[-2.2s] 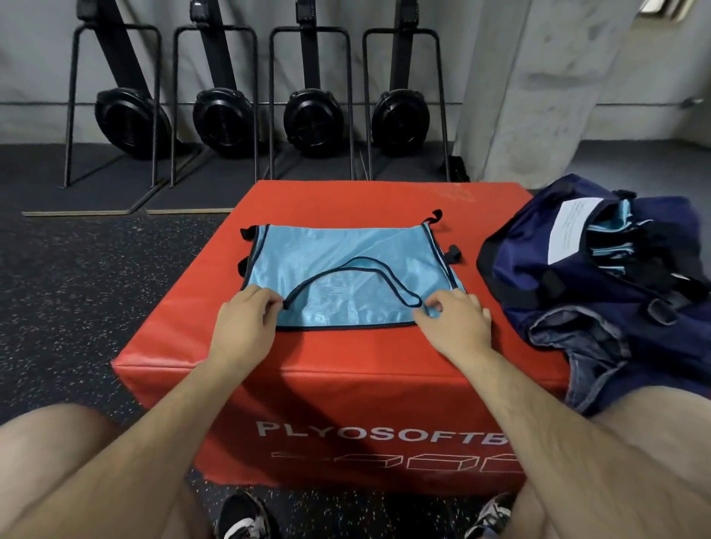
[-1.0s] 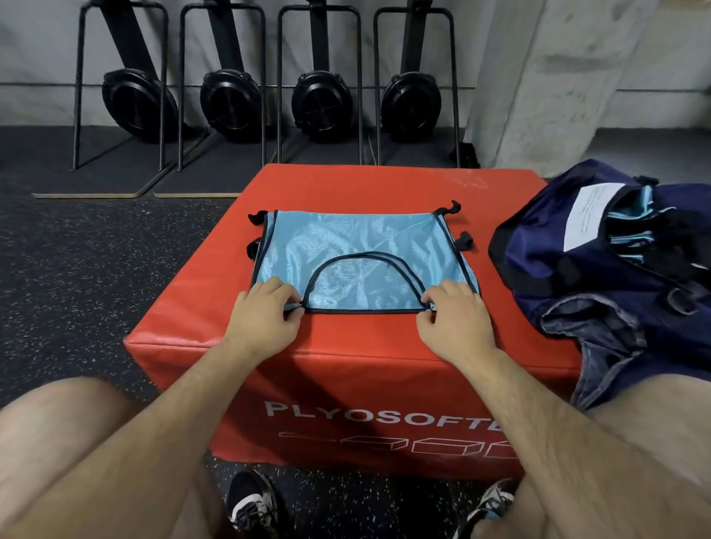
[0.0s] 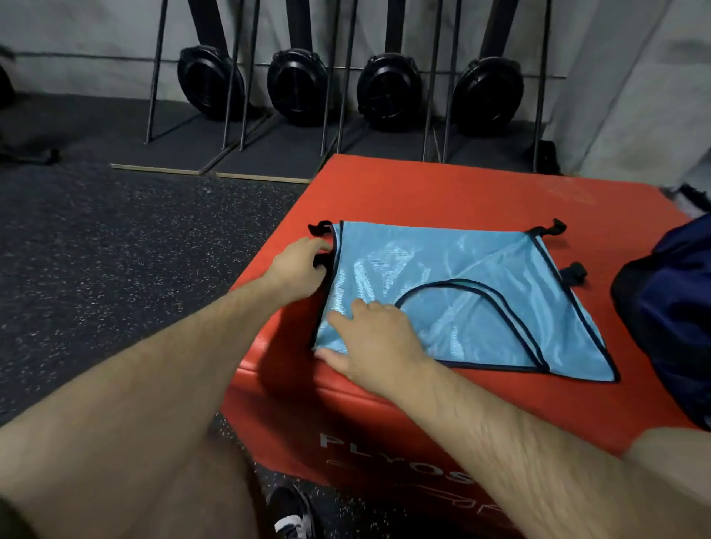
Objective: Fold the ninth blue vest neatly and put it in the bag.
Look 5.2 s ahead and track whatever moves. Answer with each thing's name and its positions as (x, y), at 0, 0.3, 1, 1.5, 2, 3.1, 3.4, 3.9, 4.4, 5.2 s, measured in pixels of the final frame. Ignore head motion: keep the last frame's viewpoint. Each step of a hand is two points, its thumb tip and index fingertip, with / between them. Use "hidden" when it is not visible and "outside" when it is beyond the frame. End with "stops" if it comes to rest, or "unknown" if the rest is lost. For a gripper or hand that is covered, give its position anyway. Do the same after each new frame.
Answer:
light blue vest with black trim: (450, 298) (449, 297) (455, 297) (449, 296) (392, 303) (438, 325) (435, 326) (444, 322) (446, 326) (423, 325)
left hand: (314, 269)/(328, 250) (316, 254)/(313, 255) (344, 227)/(345, 224) (341, 226)/(323, 214) (291, 214)/(299, 211) (465, 255)/(465, 253) (478, 248)/(480, 224) (504, 279)/(504, 202) (515, 269)/(498, 233) (412, 254)/(400, 234)
right hand: (318, 356)/(340, 328) (293, 353)/(329, 329) (314, 327)/(318, 303) (327, 325)/(320, 320) (271, 309)/(263, 300) (500, 357)/(480, 314) (492, 365)/(470, 325) (488, 366)/(471, 320) (482, 367)/(484, 319) (443, 262)/(449, 242)

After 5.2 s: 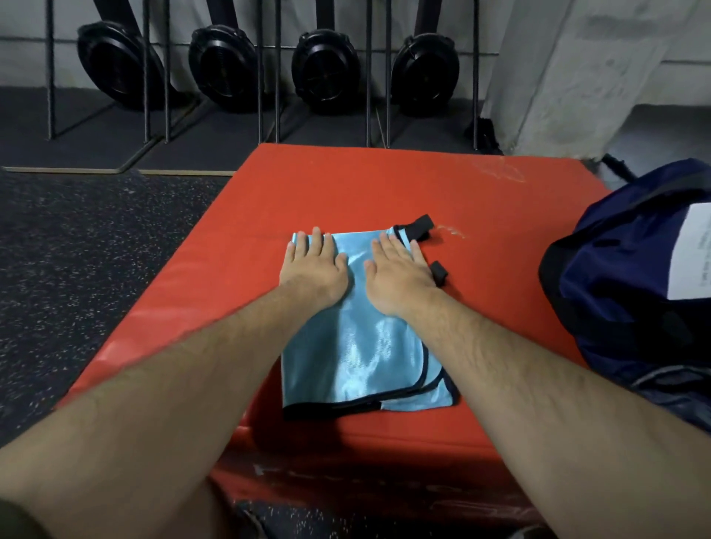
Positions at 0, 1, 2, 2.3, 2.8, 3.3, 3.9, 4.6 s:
light blue vest with black trim: (358, 328) (357, 313) (354, 323) (356, 319) (356, 316) (364, 377) (346, 322) (357, 326)
left hand: (339, 253)/(326, 231) (340, 328)/(319, 293) (390, 433)/(381, 385) (377, 401)/(371, 381) (355, 398)/(348, 358) (311, 397)/(296, 389) (286, 280)/(274, 298) (355, 299)/(344, 272)
right hand: (371, 259)/(379, 236) (383, 332)/(390, 296) (405, 367)/(393, 333) (381, 410)/(383, 357) (409, 362)/(404, 351) (426, 389)/(460, 386) (388, 275)/(397, 282) (367, 302)/(360, 279)

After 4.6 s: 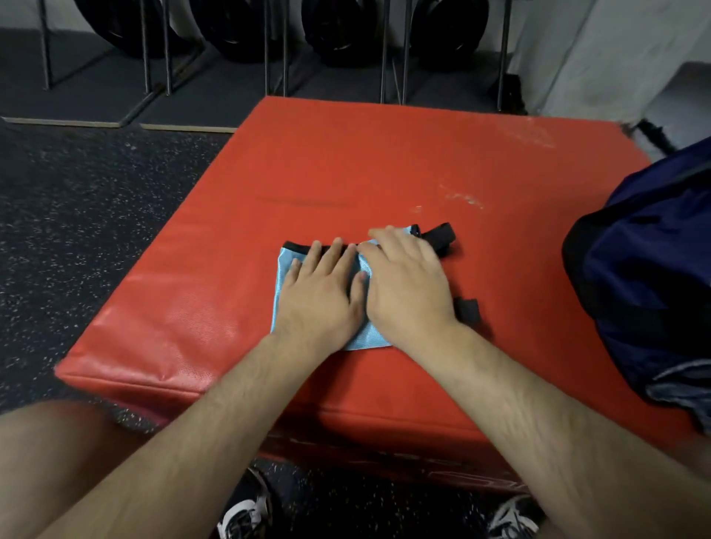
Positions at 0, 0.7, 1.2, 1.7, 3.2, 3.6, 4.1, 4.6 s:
light blue vest with black trim: (362, 300) (362, 301) (354, 298) (363, 280) (376, 328) (394, 326) (380, 330) (378, 330)
left hand: (361, 272)/(351, 242) (349, 264)/(351, 227) (326, 265)/(323, 234) (311, 296)/(288, 279) (333, 285)/(309, 314) (384, 310)/(373, 276) (375, 309)/(369, 291) (368, 310)/(358, 269)
right hand: (374, 276)/(367, 251) (378, 268)/(379, 234) (382, 282)/(387, 246) (333, 377)/(334, 342) (424, 290)/(429, 311) (413, 281)/(425, 303) (386, 303)/(381, 287) (386, 297)/(386, 264)

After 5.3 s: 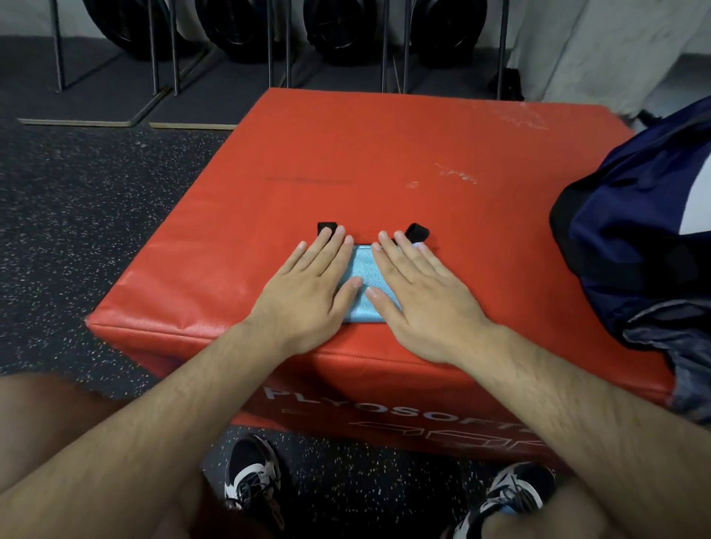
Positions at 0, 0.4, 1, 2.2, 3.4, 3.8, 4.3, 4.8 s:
light blue vest with black trim: (363, 280) (368, 280) (364, 279) (384, 203) outside outside outside outside
navy bag with white label: (644, 233) (644, 233) (644, 233) (644, 233) (644, 233) (624, 291) (661, 260) (636, 255)
left hand: (355, 278)/(348, 234) (362, 281)/(348, 234) (358, 281)/(352, 235) (379, 205)/(362, 159) outside outside outside outside
right hand: (372, 287)/(378, 238) (380, 290)/(386, 238) (371, 272)/(369, 234) (391, 203)/(415, 138) outside outside outside outside

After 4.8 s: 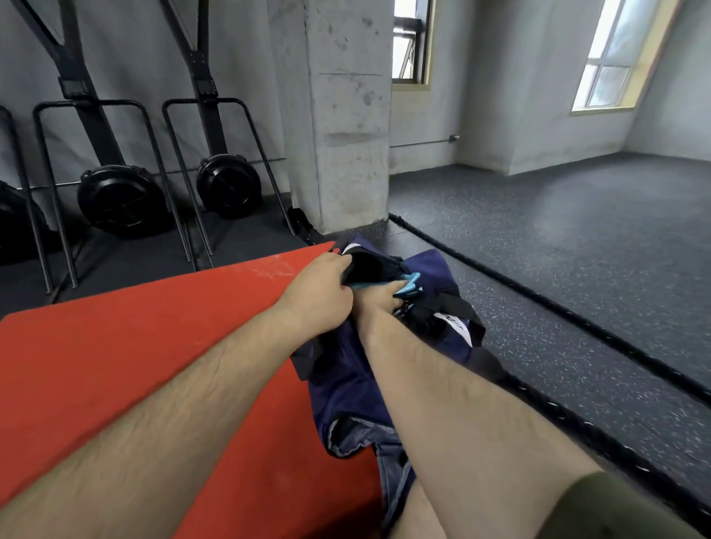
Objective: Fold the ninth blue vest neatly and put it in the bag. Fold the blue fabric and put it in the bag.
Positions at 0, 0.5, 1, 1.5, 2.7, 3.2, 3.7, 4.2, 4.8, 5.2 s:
royal blue fabric: hidden hidden hidden hidden hidden outside hidden outside (85, 533) (129, 526)
navy bag with white label: (355, 361) (382, 358) (380, 371) (317, 443) stops
left hand: (333, 286)/(341, 279) (342, 302)/(345, 270) (347, 298)/(351, 280) (94, 399)/(107, 406) outside outside unknown
right hand: (359, 282)/(404, 282) (365, 299)/(380, 286) (367, 288)/(373, 277) (109, 392)/(132, 392) outside outside unknown

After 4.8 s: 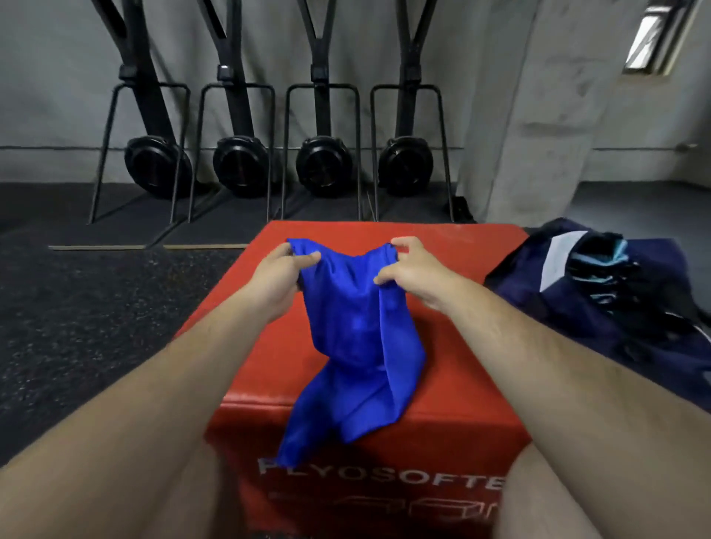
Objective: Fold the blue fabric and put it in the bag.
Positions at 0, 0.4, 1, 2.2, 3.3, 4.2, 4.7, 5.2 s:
royal blue fabric: (358, 339) (361, 360) (343, 347) (351, 253) (354, 313) (348, 328) (349, 332) (334, 332)
left hand: (319, 259)/(320, 256) (333, 340)/(309, 346) (311, 263)/(308, 268) (246, 153)/(243, 128) (272, 349)/(273, 341) (279, 302)/(280, 303) (338, 327)/(334, 307) (311, 321)/(311, 307)
right hand: (374, 282)/(389, 248) (389, 343)/(416, 345) (417, 277)/(430, 266) (466, 168)/(467, 139) (445, 343)/(438, 340) (420, 301)/(413, 300) (366, 327)/(370, 307) (347, 349)/(342, 343)

